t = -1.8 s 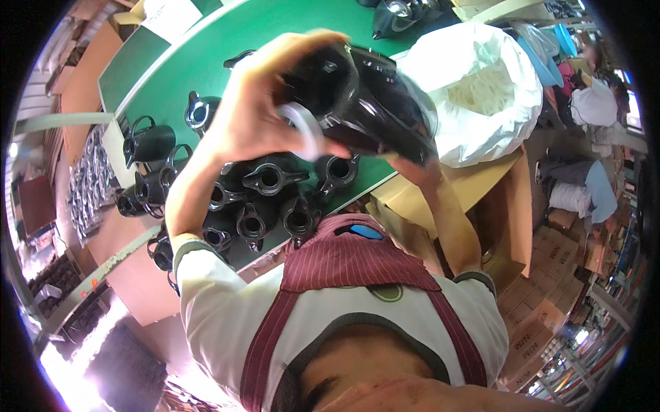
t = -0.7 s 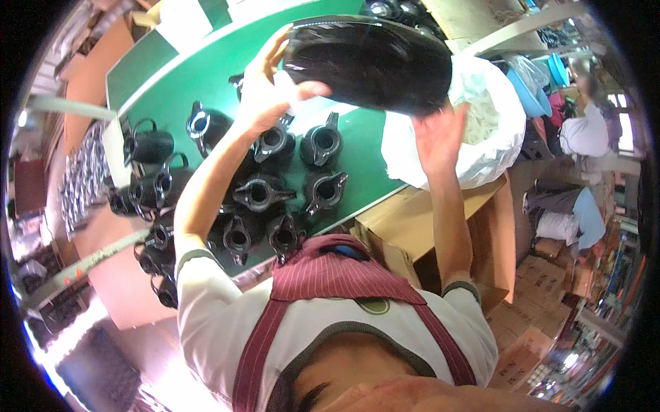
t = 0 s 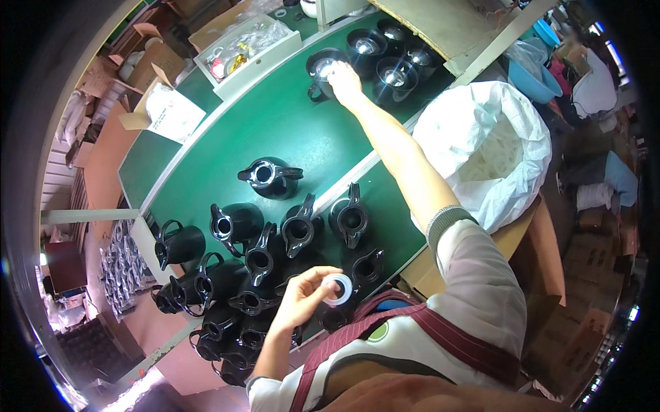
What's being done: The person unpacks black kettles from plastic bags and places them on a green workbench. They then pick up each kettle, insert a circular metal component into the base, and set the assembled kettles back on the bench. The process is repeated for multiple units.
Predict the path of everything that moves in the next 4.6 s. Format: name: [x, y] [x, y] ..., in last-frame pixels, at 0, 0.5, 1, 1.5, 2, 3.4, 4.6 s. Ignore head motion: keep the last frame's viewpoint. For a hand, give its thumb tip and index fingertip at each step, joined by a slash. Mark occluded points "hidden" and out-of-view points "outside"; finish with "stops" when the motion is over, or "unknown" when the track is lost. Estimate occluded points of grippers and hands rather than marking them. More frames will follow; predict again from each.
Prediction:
black kettle shell: [326, 72] [366, 76] stops
black kettle shell: [351, 218] [351, 218] [351, 218] [351, 218] [351, 218] [376, 252] [388, 167]
silver glass liner: hidden hidden [465, 337] [472, 335] [504, 314] hidden hidden
white silicone ring: [336, 289] [399, 281] [426, 285] [459, 309] [495, 318] hidden hidden
left hand: [336, 281]/[341, 270] [387, 290]/[393, 282] [418, 290]/[421, 278] [453, 310]/[458, 303] [492, 317]/[501, 303] [373, 328]/[324, 259] [366, 222]/[301, 166]
right hand: [335, 79]/[333, 71] [507, 210]/[517, 204] [458, 342]/[463, 341] [465, 342]/[476, 334] [519, 330]/[513, 308] [475, 243]/[445, 234] [435, 214]/[439, 192]

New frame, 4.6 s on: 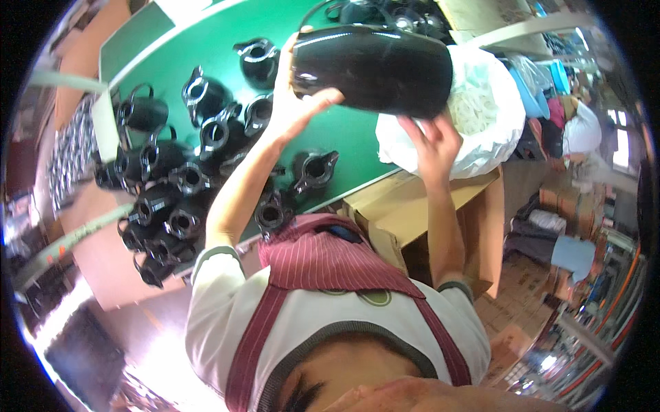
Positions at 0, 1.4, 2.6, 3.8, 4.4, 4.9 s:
black kettle shell: [371, 70] [374, 28] stops
black kettle shell: [259, 63] [259, 63] [259, 63] [259, 63] [283, 38] [377, 142]
silver glass liner: hidden [452, 270] [453, 259] [368, 151] [376, 138] hidden
white silicone ring: hidden hidden [400, 183] [346, 143] [362, 112] hidden
white silicone ring: hidden hidden [398, 183] [293, 143] [252, 55] [329, 172]
left hand: [341, 93]/[297, 38] [421, 90]/[418, 75] [399, 181]/[408, 174] [312, 133]/[316, 122] [265, 47]/[250, 17] [360, 188]/[397, 89]
right hand: [404, 119]/[413, 101] [460, 267]/[460, 272] [452, 269]/[471, 265] [408, 176]/[388, 149] [415, 148]/[388, 128] [377, 179]/[382, 157]

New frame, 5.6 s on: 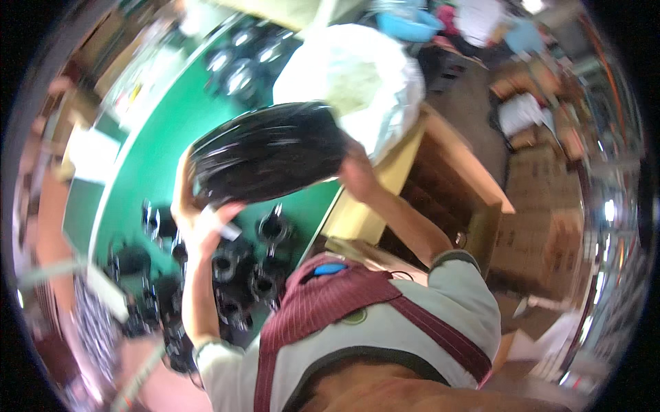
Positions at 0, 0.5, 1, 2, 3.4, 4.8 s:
black kettle shell: [268, 152] [184, 136] [197, 93] stops
black kettle shell: [274, 227] [274, 227] [274, 227] hidden hidden [326, 194]
silver glass liner: hidden hidden hidden [439, 256] [381, 206] [307, 210]
white silicone ring: [226, 229] [239, 241] [247, 249] [339, 258] [348, 216] [305, 209]
left hand: [243, 204]/[196, 146] [172, 186]/[162, 180] [255, 230]/[254, 219] [336, 256]/[341, 250] [340, 208]/[341, 192] [327, 259]/[276, 170]
right hand: [321, 153]/[315, 140] [213, 143]/[209, 122] [197, 103]/[197, 96] [430, 258]/[440, 254] [419, 205]/[393, 190] [342, 220]/[331, 183]

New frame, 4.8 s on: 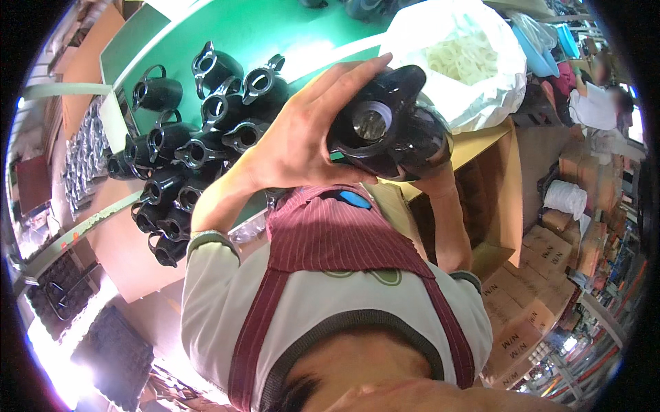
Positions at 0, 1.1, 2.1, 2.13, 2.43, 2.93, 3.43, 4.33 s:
black kettle shell: [392, 124] [401, 86] [333, 3] stops
silver glass liner: hidden hidden hidden hidden [465, 233] [446, 248] [485, 257] [369, 122]
white silicone ring: hidden hidden hidden hidden hidden hidden [449, 145] [334, 112]
left hand: [372, 176]/[388, 55] [361, 127]/[348, 20] [359, 65]/[366, 52] [380, 60]/[389, 47] [418, 54]/[419, 55] [448, 48]/[450, 45] [446, 141]/[450, 129] [314, 110]/[324, 92]
right hand: [391, 158]/[401, 119] [453, 115]/[443, 99] [388, 66]/[395, 66] [422, 92]/[429, 96] [466, 227]/[462, 238] [440, 251]/[444, 254] [474, 256]/[494, 253] [407, 134]/[383, 118]

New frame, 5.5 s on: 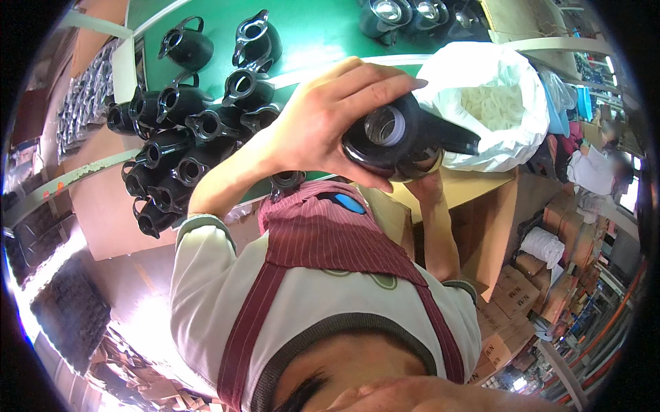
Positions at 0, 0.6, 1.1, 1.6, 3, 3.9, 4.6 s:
black kettle shell: [397, 134] [402, 87] outside outside stops
black kettle shell: [257, 43] [257, 43] [257, 43] [257, 43] [257, 43] [257, 43] [278, 25]
silver glass liner: [382, 127] [367, 75] hidden hidden hidden hidden hidden
silver glass liner: hidden hidden hidden hidden [410, 292] [395, 146] [387, 80]
white silicone ring: hidden hidden hidden hidden [475, 115] [359, 133] [365, 54]
left hand: [380, 183]/[418, 81] [384, 131]/[370, 9] [303, 49]/[297, 31] [332, 78]/[338, 71] [474, 121]/[483, 117] [358, 129]/[368, 110] [289, 22]/outside
right hand: [432, 164]/[414, 134] [447, 129]/[440, 101] [335, 8]/outside [341, 32]/[349, 27] [407, 293]/[423, 292] [435, 163]/[410, 143] [424, 91]/[399, 80]

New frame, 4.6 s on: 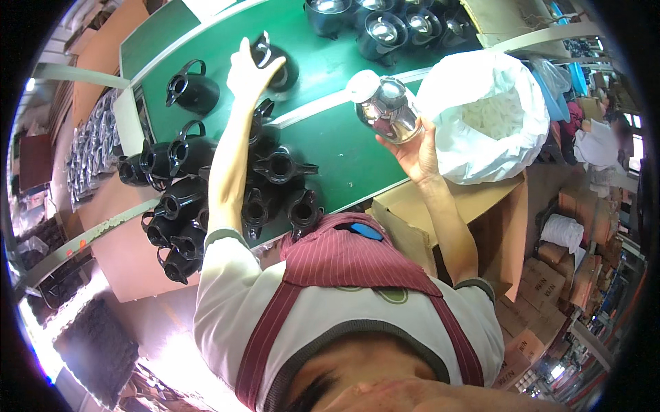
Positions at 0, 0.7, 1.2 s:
black kettle shell: [273, 65] [391, 131] [361, 72]
silver glass liner: [389, 109] [375, 121] hidden
white silicone ring: [363, 87] [375, 121] hidden
left hand: [284, 61]/[244, 39] [384, 178]/[383, 69] [323, 82]/[297, 67]
right hand: [426, 115]/[400, 107] [429, 162]/[413, 139] [388, 107]/[399, 86]

